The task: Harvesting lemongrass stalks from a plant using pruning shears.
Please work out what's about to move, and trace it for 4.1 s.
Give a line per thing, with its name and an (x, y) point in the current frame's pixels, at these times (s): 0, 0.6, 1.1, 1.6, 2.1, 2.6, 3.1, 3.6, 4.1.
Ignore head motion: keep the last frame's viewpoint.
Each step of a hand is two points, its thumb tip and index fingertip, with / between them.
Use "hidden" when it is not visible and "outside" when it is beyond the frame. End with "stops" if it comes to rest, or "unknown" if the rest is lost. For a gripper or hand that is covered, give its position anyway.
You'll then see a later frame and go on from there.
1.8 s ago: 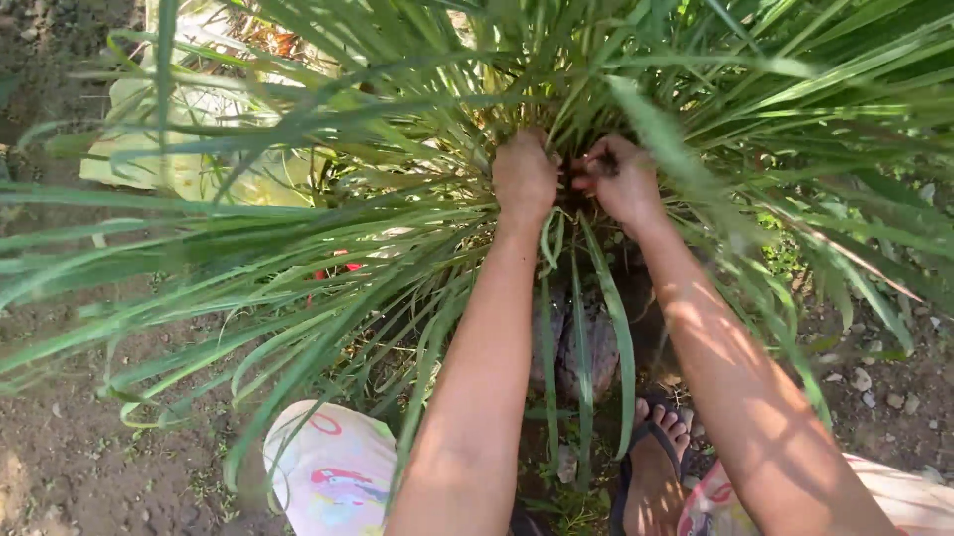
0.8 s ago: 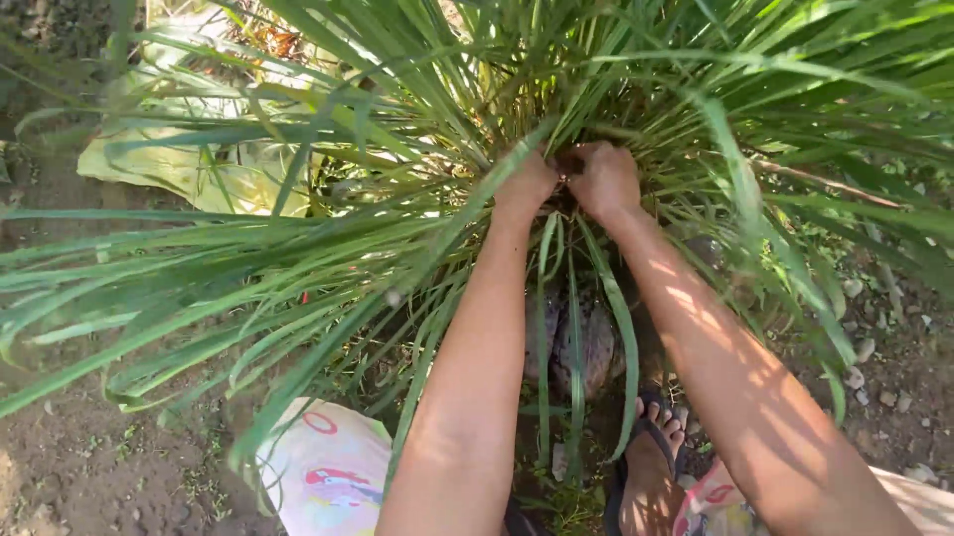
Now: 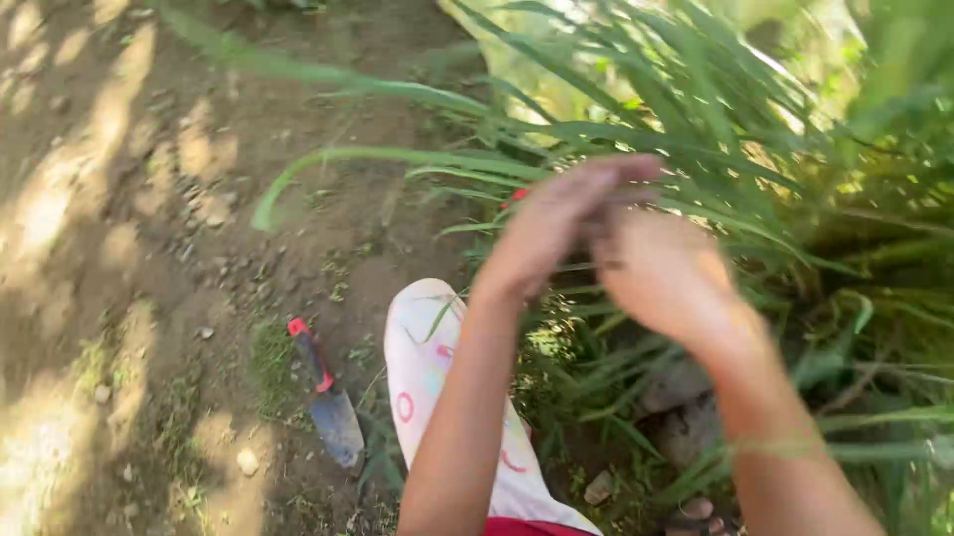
red-handled pruning shears: (517, 195) (517, 195) (517, 195) (517, 195) (528, 175) (431, 160) (710, 281) outside outside
dry brown lemongrass scraps with a thin stem: (599, 226) (340, 193) (420, 182) hidden hidden hidden hidden hidden hidden
left hand: (607, 172)/(646, 165) (321, 250)/(331, 245) (371, 165)/(369, 158) (419, 184)/(416, 175) (440, 199)/(443, 191) (478, 190)/(470, 185) (658, 306)/(677, 247) (920, 501)/(923, 497) outside
right hand: (608, 241)/(616, 241) (326, 188)/(317, 210) (436, 173)/(429, 191) (515, 34)/(548, 2) (541, 216)/(556, 205) (495, 178)/(489, 177) (707, 329)/(698, 308) outside/(858, 486) outside

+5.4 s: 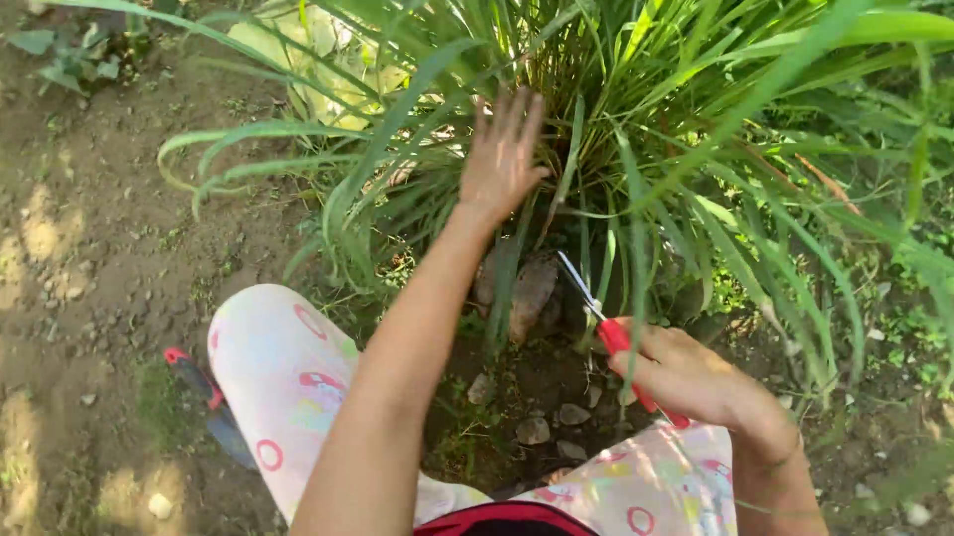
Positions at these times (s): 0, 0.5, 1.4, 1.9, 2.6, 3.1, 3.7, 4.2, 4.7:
red-handled pruning shears: (608, 328) (562, 123) (664, 147) (649, 139) (610, 218) (605, 235) (621, 225) (614, 223) (613, 239)
left hand: (550, 174)/(533, 94) (489, 181)/(490, 114) (621, 139)/(634, 139) (617, 169)/(612, 179) (574, 183)/(578, 181) (569, 194)/(575, 193) (569, 187)/(572, 193) (568, 183)/(568, 186) (576, 191)/(582, 195)
right hand: (616, 360)/(625, 357) (571, 158)/(586, 157) (657, 172)/(675, 154) (640, 170)/(661, 139) (601, 247)/(633, 261) (599, 238)/(594, 253) (615, 239)/(623, 241) (598, 238)/(610, 265) (599, 243)/(595, 250)

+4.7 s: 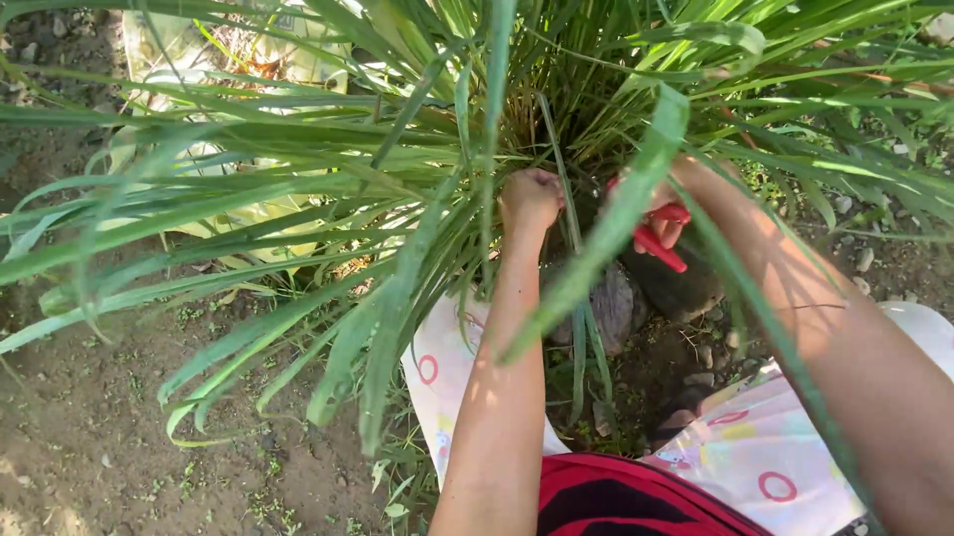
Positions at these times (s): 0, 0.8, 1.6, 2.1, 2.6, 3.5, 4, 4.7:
red-handled pruning shears: (641, 216) (629, 229) (614, 204) (634, 158) (647, 165) (637, 165) (621, 191) (618, 197)
left hand: (554, 180)/(561, 182) (552, 177)/(552, 181) (544, 178)/(544, 178) (584, 184)/(582, 168) (552, 205)/(551, 211) (541, 135)/(544, 152) (561, 146)/(547, 151) (594, 147)/(584, 155)
right hand: (617, 221)/(612, 228) (589, 206)/(615, 231) (590, 184)/(592, 206) (620, 166)/(634, 191) (642, 187)/(670, 208) (626, 191)/(652, 208) (619, 211)/(648, 219) (597, 188)/(619, 218)

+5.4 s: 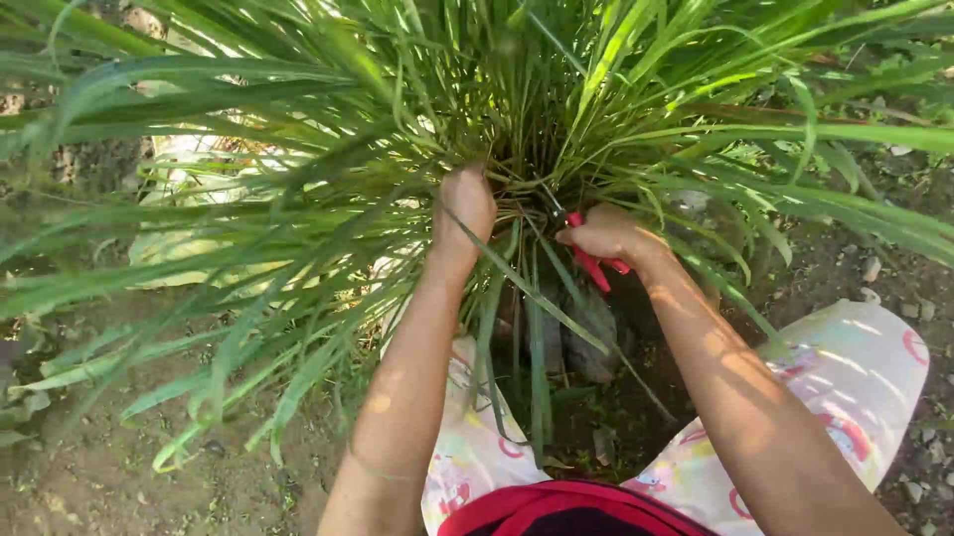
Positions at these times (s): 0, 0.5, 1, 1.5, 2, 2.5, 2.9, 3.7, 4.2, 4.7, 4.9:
red-handled pruning shears: (575, 228) (580, 242) (585, 256) (586, 236) (561, 234) (574, 230) (584, 216) (560, 224) (555, 227) (558, 226) (574, 241)
left hand: (479, 180)/(486, 174) (557, 197)/(562, 202) (505, 187)/(509, 180) (523, 197)/(524, 202) (515, 189)/(517, 195) (525, 195)/(511, 198) (517, 189)/(501, 194) (516, 173)/(498, 177) (538, 182)/(521, 180) (520, 181)/(520, 182) (514, 186)/(506, 187)
right hand: (558, 237)/(585, 257) (505, 269)/(519, 252) (567, 267)/(585, 289) (566, 230)/(584, 258) (553, 224)/(553, 255) (562, 224)/(564, 249) (572, 211)/(578, 237) (553, 217)/(551, 243) (543, 209)/(535, 248) (546, 206)/(553, 235) (554, 227)/(559, 257)

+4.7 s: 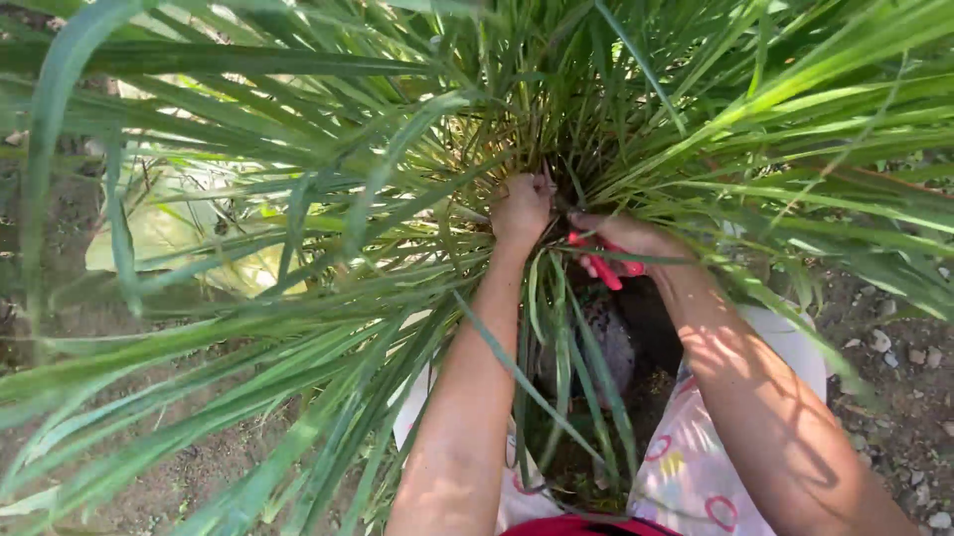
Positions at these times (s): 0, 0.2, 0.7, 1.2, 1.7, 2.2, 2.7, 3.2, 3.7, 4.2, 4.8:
red-handled pruning shears: (584, 238) (602, 257) (611, 245) (610, 258) (612, 243) (600, 251) (595, 257) (593, 250) (599, 251) (588, 250) (586, 249)
left hand: (546, 187)/(546, 187) (538, 189)/(528, 189) (543, 194)/(537, 187) (531, 194)/(521, 189) (556, 202)/(540, 181) (535, 200)/(532, 184) (540, 208)/(543, 210) (550, 197)/(531, 190) (549, 197)/(537, 201) stops
right hand: (573, 216)/(577, 247) (582, 242)/(584, 273) (597, 247)/(601, 266) (609, 258)/(616, 275) (607, 245)/(603, 264) (597, 247)/(591, 269) (589, 263)/(589, 281) (592, 257)/(582, 277) (605, 255)/(585, 273) (600, 251)/(582, 273) (597, 250)/(575, 266)

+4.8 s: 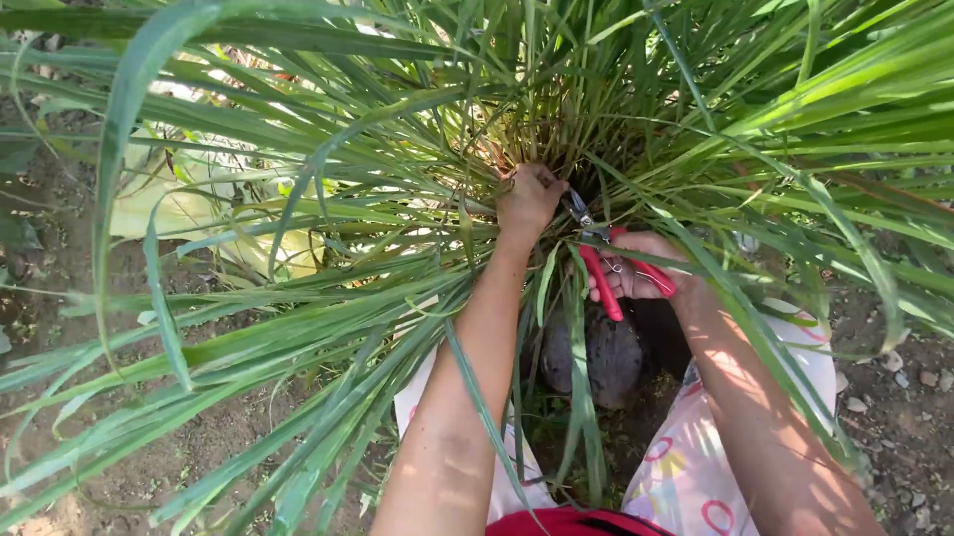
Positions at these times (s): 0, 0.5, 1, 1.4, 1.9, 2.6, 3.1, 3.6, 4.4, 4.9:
red-handled pruning shears: (601, 243) (605, 246) (598, 255) (627, 270) (657, 237) (614, 203) (624, 253) (599, 248) hidden hidden
small bunch of dark lemongrass stalk pieces: hidden hidden hidden (533, 174) (555, 168) (547, 174) (554, 171) (515, 172) hidden outside
left hand: (567, 186)/(553, 189) (573, 194)/(566, 192) (569, 194)/(559, 186) (553, 167)/(568, 174) (593, 149)/(571, 159) (554, 163)/(555, 174) (555, 137)/(570, 126) (522, 145)/(536, 161) unknown
right hand: (612, 244)/(589, 258) (610, 245)/(594, 260) (594, 239)/(588, 264) (615, 291)/(633, 309) (643, 245)/(657, 274) (591, 206)/(634, 242) (603, 252)/(642, 281) (578, 257)/(605, 291) unknown

